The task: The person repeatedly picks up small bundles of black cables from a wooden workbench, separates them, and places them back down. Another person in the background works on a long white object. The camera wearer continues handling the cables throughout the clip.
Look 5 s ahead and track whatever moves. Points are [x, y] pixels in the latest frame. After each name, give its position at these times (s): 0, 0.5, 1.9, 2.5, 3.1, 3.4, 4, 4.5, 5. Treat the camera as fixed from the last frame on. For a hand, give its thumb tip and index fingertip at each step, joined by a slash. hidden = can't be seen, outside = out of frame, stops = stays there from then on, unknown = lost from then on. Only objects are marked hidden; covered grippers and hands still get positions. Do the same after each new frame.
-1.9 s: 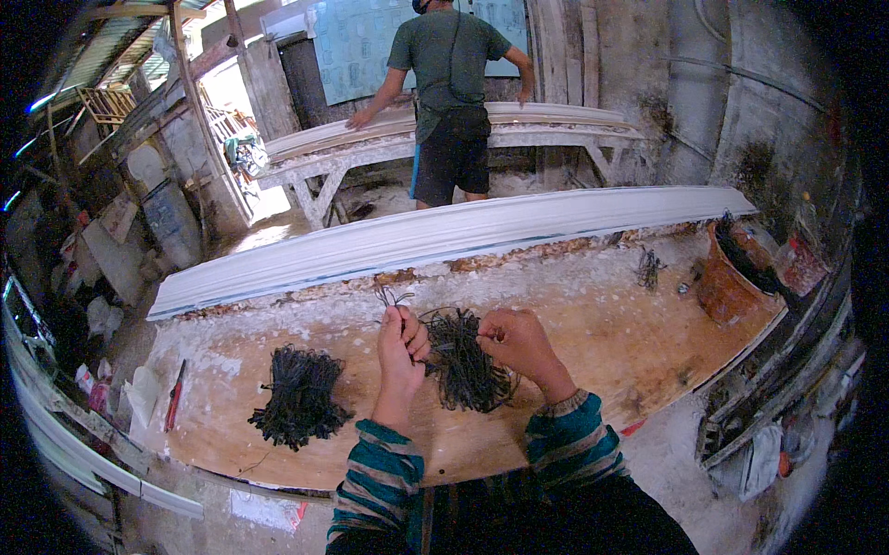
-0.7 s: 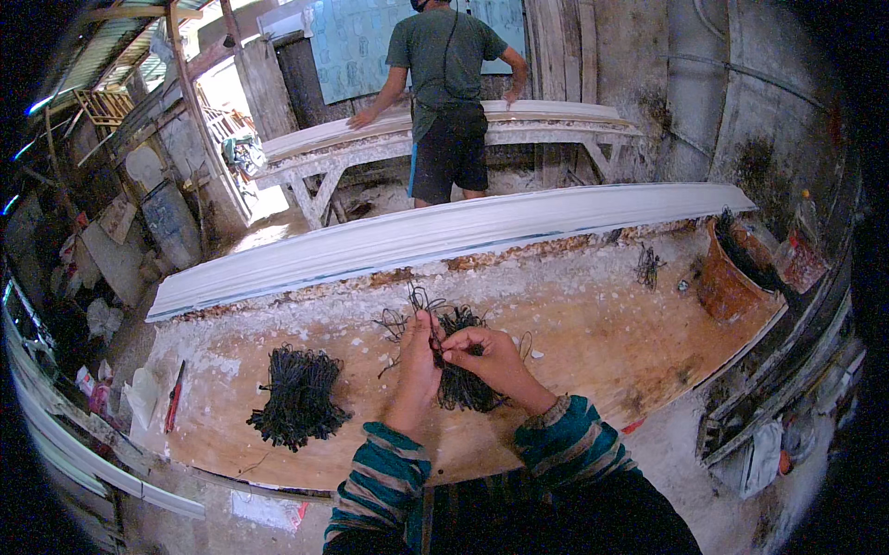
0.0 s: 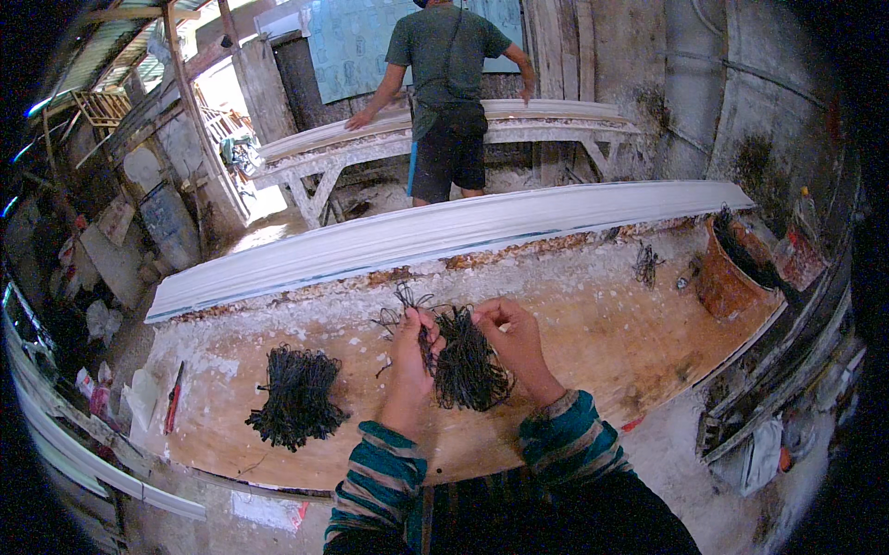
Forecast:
small bunch of black looped cords: [418, 326] [417, 326] [446, 322] [461, 324] [440, 321] [446, 324] [426, 326] [417, 326] [375, 321]
left hand: [408, 310]/[423, 324] [401, 306]/[416, 321] [443, 319]/[451, 340] [467, 330]/[472, 341] [446, 318]/[466, 318] [449, 321]/[467, 315] [418, 311]/[434, 325] [401, 309]/[420, 320] [363, 305]/[380, 314]
right hand: [473, 323]/[474, 317] [456, 349]/[459, 344] [462, 332]/[454, 332] [471, 324]/[466, 318] [471, 322]/[463, 324] [460, 336]/[457, 340] [450, 352]/[452, 333] [449, 350]/[446, 342] [478, 326]/[482, 321]

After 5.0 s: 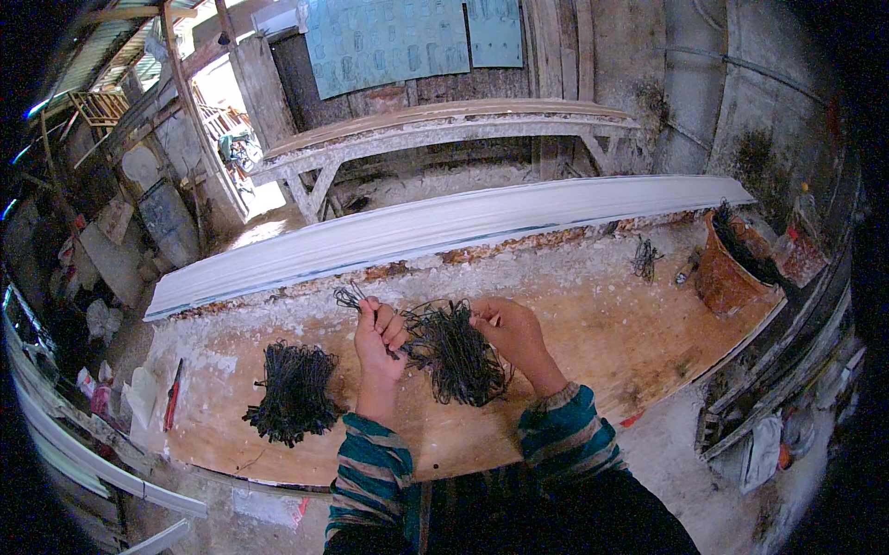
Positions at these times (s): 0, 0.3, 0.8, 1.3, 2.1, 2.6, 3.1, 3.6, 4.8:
small bunch of black looped cords: [371, 316] [379, 316] [413, 318] [439, 315] [393, 315] [371, 318] [382, 314] [429, 315] [376, 313]
left hand: [359, 300]/[375, 309] [369, 299]/[386, 309] [411, 304]/[428, 315] [442, 312]/[456, 316] [382, 301]/[396, 311] [358, 302]/[372, 310] [373, 301]/[389, 311] [432, 308]/[442, 315] [366, 298]/[384, 297]
right hand: [474, 321]/[479, 316] [469, 344]/[483, 338] [467, 321]/[471, 327] [456, 334]/[455, 332] [450, 356]/[453, 347] [466, 333]/[475, 331] [515, 282]/[517, 287] [450, 332]/[454, 335] [449, 361]/[460, 354]

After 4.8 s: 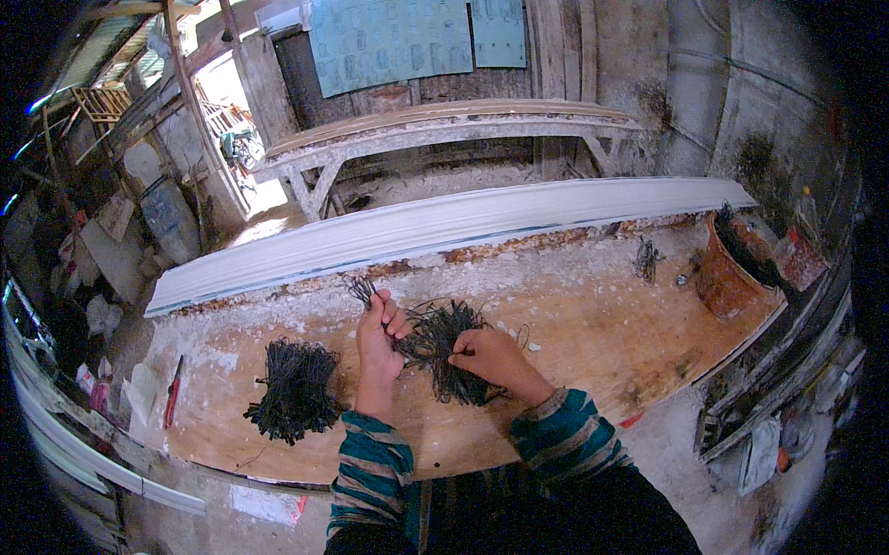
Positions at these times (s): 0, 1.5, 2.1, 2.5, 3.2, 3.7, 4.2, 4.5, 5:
small bunch of black looped cords: [379, 311] [394, 318] [390, 314] [396, 314] [412, 316] [441, 318] [438, 316] [420, 315] [436, 315]
left hand: [369, 295]/[387, 294] [390, 301]/[400, 316] [380, 296]/[397, 308] [391, 297]/[407, 307] [410, 300]/[427, 308] [463, 319]/[464, 318] [448, 311]/[452, 326] [421, 301]/[434, 316] [440, 308]/[453, 317]
right hand: [451, 359]/[462, 353] [462, 346]/[469, 341] [466, 337]/[473, 334] [468, 331]/[474, 326] [469, 318]/[473, 323] [468, 318]/[470, 324] [456, 334]/[458, 340] [472, 316]/[471, 320] [463, 323]/[465, 331]

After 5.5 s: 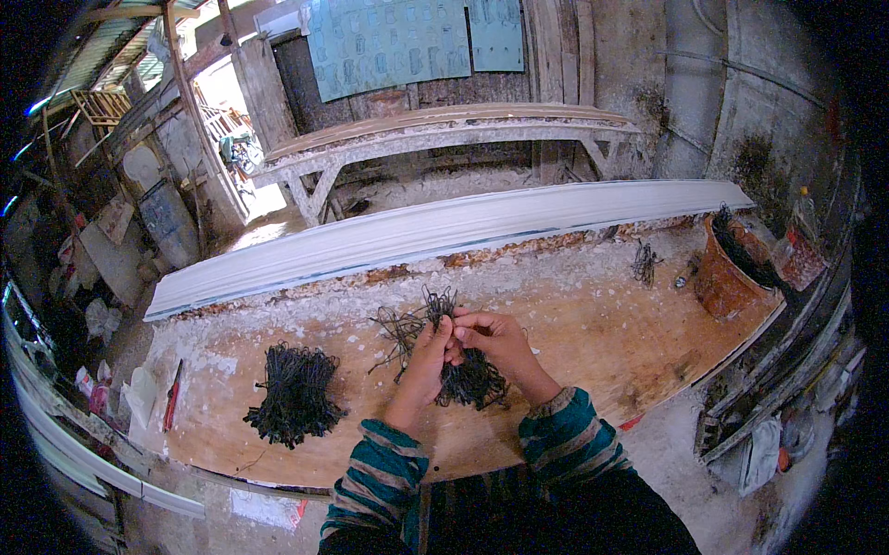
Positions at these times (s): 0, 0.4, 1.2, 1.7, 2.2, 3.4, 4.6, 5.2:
small bunch of black looped cords: [440, 321] [446, 322] [389, 320] [383, 317] [419, 319] [402, 320] [430, 321] [440, 321]
left hand: [446, 315]/[458, 324] [454, 319]/[459, 324] [372, 303]/[391, 312] [372, 302]/[390, 312] [424, 309]/[440, 310] [401, 304]/[412, 316] [436, 313]/[452, 315] [452, 320]/[458, 318]
right hand: [458, 329]/[452, 333] [458, 334]/[462, 334] [455, 346]/[459, 336] [460, 352]/[469, 346] [464, 323]/[469, 327] [461, 335]/[469, 336] [466, 325]/[471, 330] [459, 335]/[452, 336]

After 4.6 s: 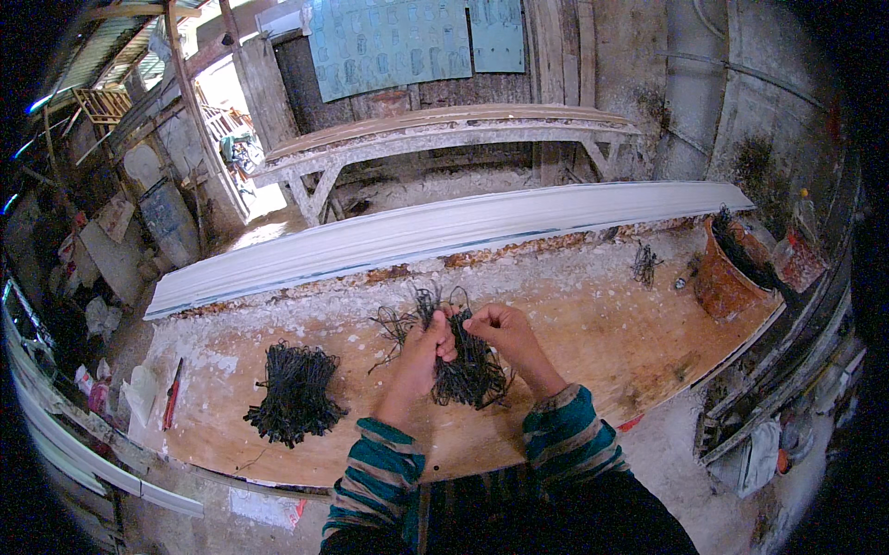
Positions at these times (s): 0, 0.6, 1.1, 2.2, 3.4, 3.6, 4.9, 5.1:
small bunch of black looped cords: [431, 321] [441, 320] [414, 322] [451, 323] [369, 318] [375, 318] [431, 315] [428, 315]
left hand: [437, 312]/[453, 315] [453, 319]/[459, 318] [413, 306]/[424, 316] [467, 328]/[470, 327] [364, 300]/[373, 308] [372, 297]/[381, 306] [438, 314]/[453, 313] [437, 313]/[451, 318]
right hand: [467, 325]/[472, 330] [460, 334]/[453, 335] [483, 310]/[483, 310] [482, 309]/[482, 315] [467, 334]/[466, 335] [473, 321]/[471, 324] [454, 339]/[462, 339] [450, 346]/[458, 345]

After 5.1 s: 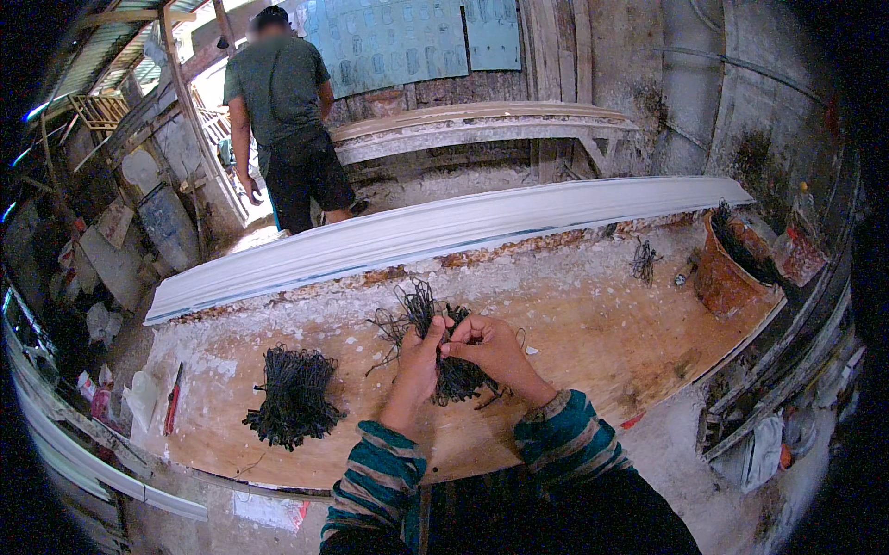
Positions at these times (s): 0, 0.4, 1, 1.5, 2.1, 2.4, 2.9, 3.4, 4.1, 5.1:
small bunch of black looped cords: [425, 316] [427, 317] [418, 323] [372, 317] [381, 316] [395, 316] [419, 314] [421, 317] [374, 319] [444, 318]
left hand: [433, 315]/[448, 319] [435, 315]/[452, 323] [412, 311]/[428, 320] [365, 303]/[382, 310] [379, 302]/[396, 310] [394, 303]/[410, 313] [427, 311]/[441, 311] [427, 312]/[440, 319] [363, 303]/[379, 306] [463, 324]/[467, 323]
right hand: [447, 347]/[456, 346] [448, 342]/[458, 343] [449, 343]/[446, 333] [480, 320]/[483, 311] [490, 331]/[489, 314] [493, 313]/[493, 302] [462, 328]/[464, 318] [449, 341]/[450, 335] [474, 350]/[477, 333] [461, 330]/[468, 320]

